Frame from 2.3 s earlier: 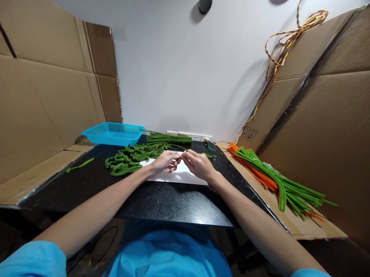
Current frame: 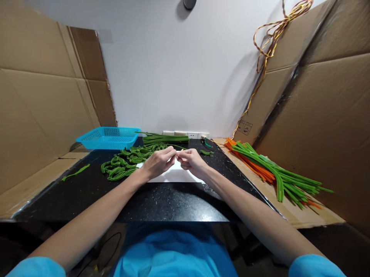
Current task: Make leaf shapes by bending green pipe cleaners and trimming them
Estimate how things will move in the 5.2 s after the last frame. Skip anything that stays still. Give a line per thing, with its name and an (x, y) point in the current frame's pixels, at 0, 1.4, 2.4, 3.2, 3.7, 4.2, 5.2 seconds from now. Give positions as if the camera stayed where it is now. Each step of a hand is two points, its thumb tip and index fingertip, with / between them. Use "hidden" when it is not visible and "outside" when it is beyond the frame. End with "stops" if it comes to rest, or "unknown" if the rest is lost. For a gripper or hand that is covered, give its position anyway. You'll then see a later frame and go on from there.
left hand: (175, 158)/(175, 162) (180, 153)/(175, 161) (181, 154)/(179, 160) (180, 153)/(180, 159) (180, 154)/(181, 156) (179, 157)/(180, 160) (181, 156)/(181, 157)

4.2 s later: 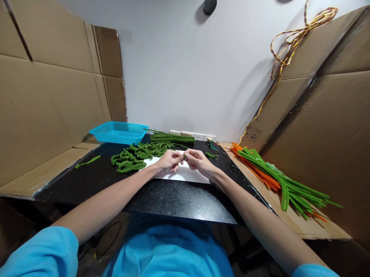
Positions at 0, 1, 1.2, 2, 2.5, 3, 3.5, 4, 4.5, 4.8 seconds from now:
left hand: (185, 156)/(185, 159) (187, 156)/(186, 156) (186, 155)/(185, 155) (187, 159)/(186, 156) (186, 157)/(185, 155) (188, 159)/(188, 159) (186, 157)/(187, 158) (184, 153)/(184, 153) (182, 152)/(181, 149) (183, 153)/(182, 150)
right hand: (185, 154)/(186, 159) (185, 151)/(187, 157) (184, 154)/(186, 158) (184, 157)/(189, 164) (184, 155)/(183, 158) (182, 154)/(181, 154) (184, 153)/(183, 157) (184, 153)/(183, 153) (189, 154)/(185, 155) (187, 153)/(185, 149)

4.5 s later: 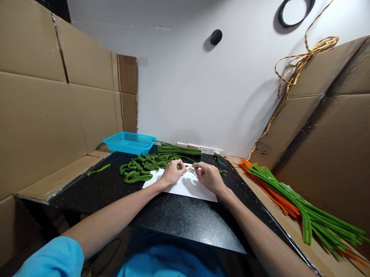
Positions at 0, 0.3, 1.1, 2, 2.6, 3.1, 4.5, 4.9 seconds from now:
left hand: (189, 166)/(187, 163) (190, 167)/(189, 164) (191, 166)/(191, 167) (192, 165)/(193, 168) (188, 163)/(188, 163) (188, 165)/(188, 166) (194, 168)/(194, 170) (193, 169)/(193, 169)

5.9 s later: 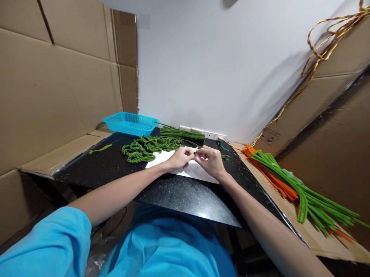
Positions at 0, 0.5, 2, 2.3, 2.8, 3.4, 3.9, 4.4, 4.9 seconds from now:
short green pipe cleaner piece: (195, 154) (195, 150) hidden hidden (188, 149) (185, 143) (188, 145) (190, 144) (194, 148)
left hand: (197, 155)/(197, 155) (195, 150)/(195, 150) (190, 145)/(190, 146) (193, 149)/(193, 150) (193, 147)/(193, 148) (189, 143)/(189, 143) (191, 143)/(191, 144) (193, 144)/(192, 144) (196, 148)/(197, 147)
right hand: (196, 154)/(195, 158) (197, 153)/(194, 152) (207, 154)/(207, 150) (215, 147)/(212, 145) (193, 154)/(186, 150) (190, 155)/(186, 149) (190, 153)/(187, 153) (192, 152)/(189, 153) (197, 148)/(197, 150)

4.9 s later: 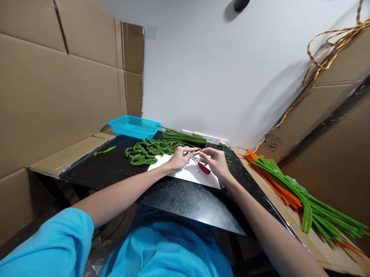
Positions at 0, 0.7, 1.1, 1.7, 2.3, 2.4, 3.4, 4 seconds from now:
short green pipe cleaner piece: (196, 152) (197, 151) (196, 152) (193, 170) stops
long green pipe cleaner: (193, 145) (193, 145) (193, 145) (193, 145) (193, 145) (193, 145) (193, 145) (201, 128)
left hand: (198, 152)/(199, 151) (198, 153)/(197, 155) (194, 149)/(194, 150) (199, 164)/(198, 162) (198, 164)/(197, 161) (198, 164)/(197, 161) (199, 167)/(198, 164) (197, 155)/(196, 154)
right hand: (198, 152)/(199, 155) (197, 153)/(198, 150) (197, 154)/(197, 154) (206, 154)/(205, 152) (205, 159)/(205, 155) (205, 160)/(205, 155) (202, 161)/(202, 156) (212, 149)/(218, 134)

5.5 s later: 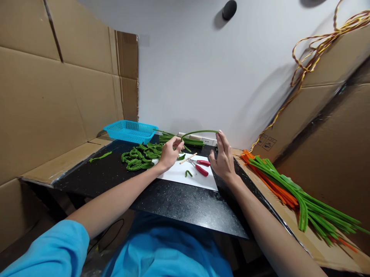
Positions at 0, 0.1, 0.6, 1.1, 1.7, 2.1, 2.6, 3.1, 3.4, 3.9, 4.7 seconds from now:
long green pipe cleaner: (198, 131) (194, 129) (189, 140) (191, 143) (189, 157) (184, 163) (182, 165) stops
left hand: (185, 142)/(184, 144) (185, 141)/(184, 145) (180, 140)/(179, 141) (185, 146)/(185, 147) (187, 146)/(192, 158) (194, 153)/(197, 163) (196, 162)/(197, 162) (194, 156)/(196, 163) (194, 157)/(196, 162) (195, 159)/(194, 162) (195, 159)/(194, 165)
right hand: (213, 150)/(218, 132) (210, 152)/(210, 134) (200, 154)/(197, 157) (203, 152)/(204, 158) (201, 153)/(206, 157) (198, 157)/(201, 155) (196, 159)/(197, 156) (195, 158)/(195, 150) (195, 158)/(195, 150) (197, 156)/(197, 153) (196, 157)/(196, 156)

